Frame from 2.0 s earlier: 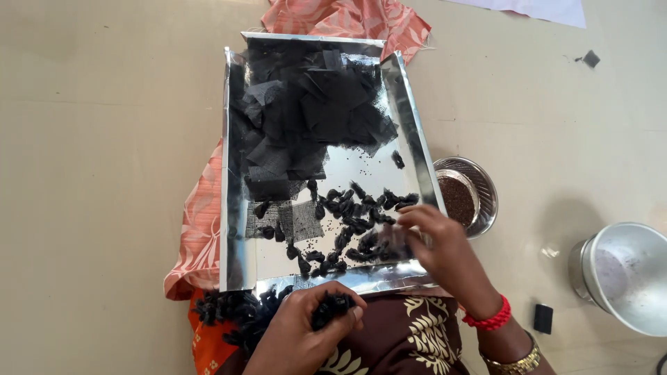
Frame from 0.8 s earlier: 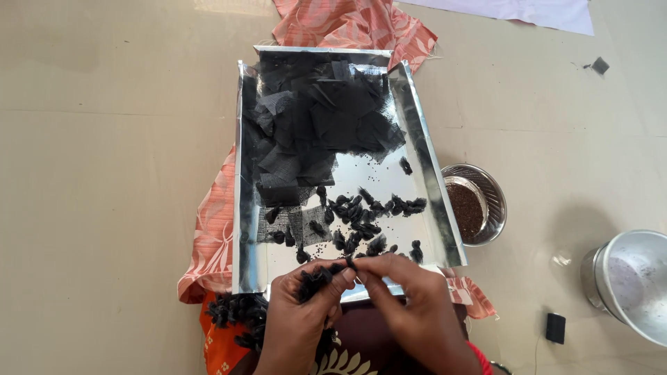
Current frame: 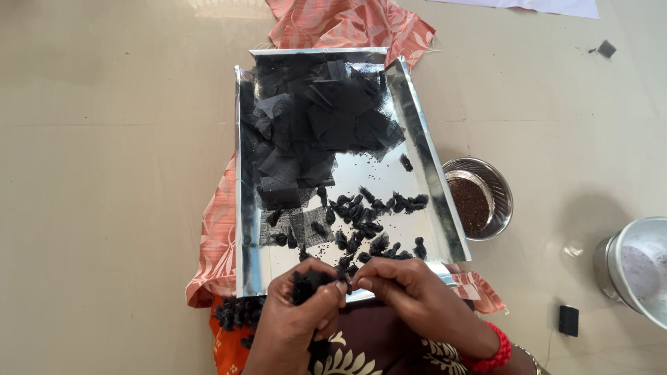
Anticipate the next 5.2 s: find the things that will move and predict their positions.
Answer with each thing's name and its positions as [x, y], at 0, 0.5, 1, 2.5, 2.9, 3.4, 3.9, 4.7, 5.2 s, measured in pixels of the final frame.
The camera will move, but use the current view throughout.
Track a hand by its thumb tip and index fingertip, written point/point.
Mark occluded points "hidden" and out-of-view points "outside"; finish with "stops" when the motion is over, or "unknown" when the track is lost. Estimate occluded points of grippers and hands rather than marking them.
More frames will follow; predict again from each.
garland of black cloth bundles: [310, 288] [322, 286] [311, 291] [312, 279] [339, 304] [356, 288] [327, 280] [310, 293] [336, 309]
left hand: [338, 288]/[338, 284] [347, 289]/[351, 282] [344, 283]/[344, 280] [335, 278]/[341, 271] [369, 302]/[372, 293] [385, 288]/[375, 276] [355, 275]/[356, 272] [344, 294]/[344, 287] [365, 307]/[366, 309]
right hand: [361, 286]/[356, 288] [364, 292]/[346, 282] [384, 258]/[376, 269] [373, 298]/[347, 282] [501, 248]/[480, 244] [429, 315]/[419, 307] [386, 284]/[360, 251] [507, 275]/[481, 275] [401, 245]/[388, 237]

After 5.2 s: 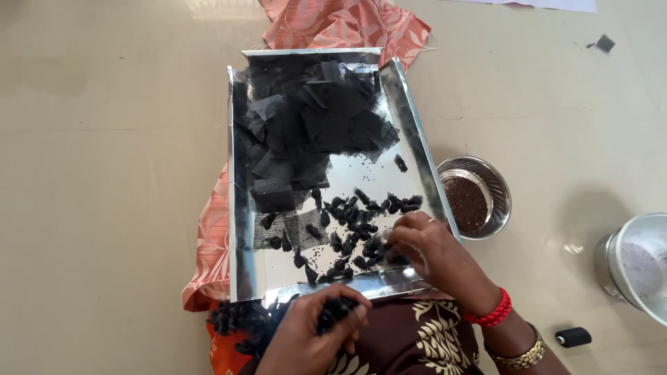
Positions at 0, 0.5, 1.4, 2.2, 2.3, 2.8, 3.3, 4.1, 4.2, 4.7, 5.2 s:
garland of black cloth bundles: [333, 312] [316, 284] [302, 275] [304, 278] [310, 280] [305, 286] [315, 287] [316, 272] [311, 276] [325, 283] [314, 280]
small black cloth bundle: [394, 256] [356, 262] hidden hidden hidden hidden hidden hidden hidden hidden hidden
left hand: [362, 310]/[364, 312] [355, 272]/[359, 267] [334, 273]/[333, 270] [336, 275]/[338, 268] [341, 280]/[345, 270] [338, 276]/[338, 271] [343, 285]/[344, 279] [342, 268]/[347, 263] [340, 270]/[342, 263] [357, 285]/[350, 276] [351, 277]/[348, 272]
right hand: [399, 247]/[386, 239] [369, 272]/[364, 264] [378, 261]/[364, 254] [365, 294]/[358, 307] [356, 312]/[347, 316] [376, 308]/[366, 308] [383, 268]/[375, 275] [386, 277]/[363, 267] [420, 252]/[400, 252] [449, 260]/[430, 231] [396, 267]/[382, 244]

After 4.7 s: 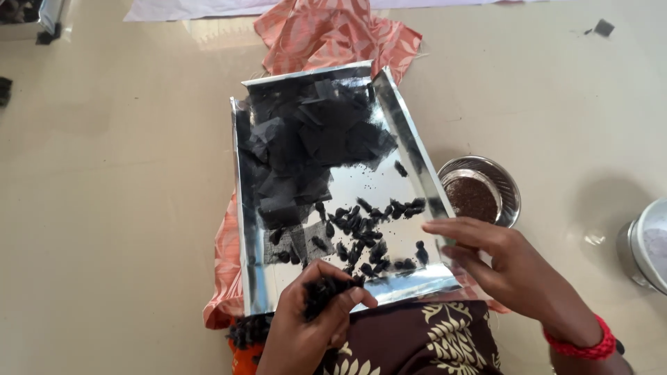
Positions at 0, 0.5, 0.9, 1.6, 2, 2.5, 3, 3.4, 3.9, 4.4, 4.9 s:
garland of black cloth bundles: [323, 294] [312, 291] [307, 285] [311, 318] [294, 346] [290, 345] [351, 330] [306, 287] [304, 283] [301, 275] [315, 281]
small black cloth bundle: hidden hidden hidden hidden hidden [348, 215] [352, 214] [344, 255] [335, 257] hidden hidden
left hand: [354, 292]/[347, 285] [346, 285]/[344, 281] [329, 278]/[335, 272] [344, 315]/[345, 310] [402, 369]/[401, 369] [400, 354]/[400, 359] [376, 323]/[378, 323] [339, 270]/[343, 262] [335, 270]/[334, 265] [332, 270]/[329, 268] [342, 277]/[343, 273]
right hand: [443, 261]/[422, 234] [389, 272]/[374, 251] [362, 297]/[334, 272] [506, 268]/[507, 276] [428, 223]/[415, 208] [359, 275]/[332, 250] [362, 224]/[358, 218] [354, 262]/[352, 259] [356, 277]/[346, 257] [358, 277]/[349, 276] [368, 262]/[354, 252]

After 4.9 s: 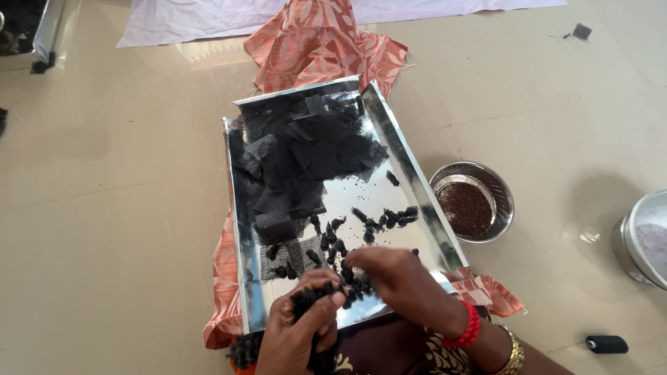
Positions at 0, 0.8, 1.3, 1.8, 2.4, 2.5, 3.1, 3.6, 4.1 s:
garland of black cloth bundles: [311, 300] [303, 298] [291, 290] [294, 301] [302, 301] [310, 306] [294, 307] [320, 339] [347, 341]
left hand: [337, 295]/[339, 290] [327, 288]/[328, 282] [317, 279]/[320, 280] [324, 292]/[333, 288] [337, 293]/[331, 287] [345, 296]/[339, 292] [317, 298]/[325, 294] [348, 342]/[346, 335] [376, 341]/[378, 343]
right hand: [362, 278]/[349, 269] [371, 277]/[361, 284] [356, 298]/[321, 270] [494, 246]/[470, 246] [388, 327]/[374, 321] [381, 287]/[366, 262] [404, 280]/[374, 275] [515, 271]/[490, 269] [412, 262]/[399, 251]

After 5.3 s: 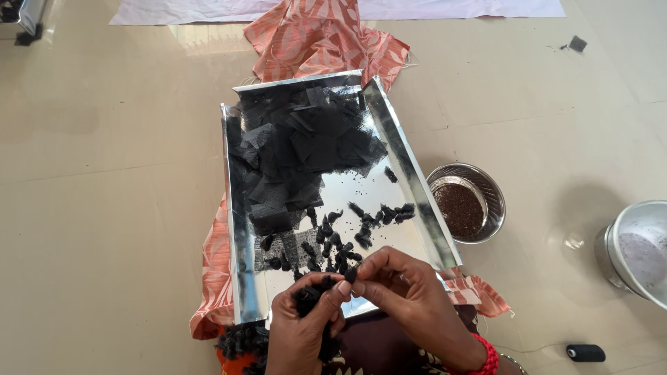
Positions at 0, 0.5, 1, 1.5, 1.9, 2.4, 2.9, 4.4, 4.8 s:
garland of black cloth bundles: [312, 298] [306, 297] [302, 291] [308, 293] [314, 302] [317, 289] [313, 302] [312, 298] [299, 306]
small black cloth bundle: [351, 275] [337, 274] hidden hidden hidden hidden hidden hidden hidden
left hand: [343, 284]/[345, 282] [339, 282]/[338, 281] [331, 283]/[329, 282] [337, 291]/[333, 289] [340, 298]/[340, 295] [340, 293]/[344, 284] [342, 294]/[342, 294] [340, 298]/[340, 289] [319, 297]/[325, 293]
right hand: [361, 289]/[359, 281] [355, 293]/[345, 281] [362, 287]/[351, 268] [356, 290]/[352, 297] [369, 279]/[365, 294] [377, 270]/[363, 263] [378, 263]/[372, 275] [367, 305]/[347, 268] [359, 327]/[336, 311]

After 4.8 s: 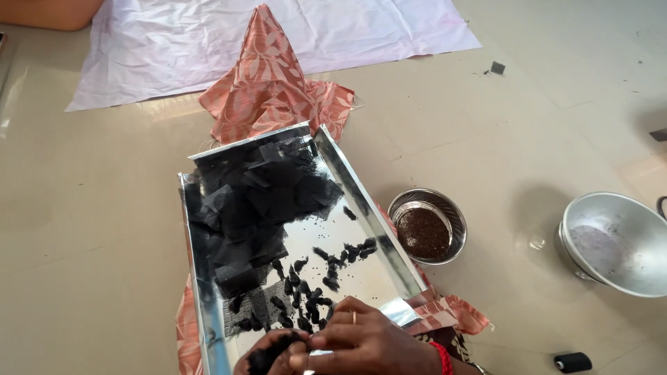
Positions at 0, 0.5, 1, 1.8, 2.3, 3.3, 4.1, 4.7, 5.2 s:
garland of black cloth bundles: [271, 354] [234, 368] outside [269, 364] [261, 349] outside outside [280, 356] [286, 352]
small black cloth bundle: [331, 283] [331, 283] [331, 283] [331, 283] [331, 283] [331, 283] [322, 269] [310, 319] [311, 324]
left hand: [291, 340]/[298, 334] [265, 356]/[268, 350] outside [301, 352]/[303, 345] [282, 337]/[289, 330] outside outside [309, 332]/[313, 325] [314, 334]/[317, 329]
right hand: [322, 370]/[295, 359] [290, 370]/[275, 360] [407, 287]/[403, 283] [342, 296]/[330, 261] outside/[269, 356] [472, 268]/[451, 251] [336, 280]/[323, 269] [323, 327]/[320, 318] [318, 337]/[311, 333]

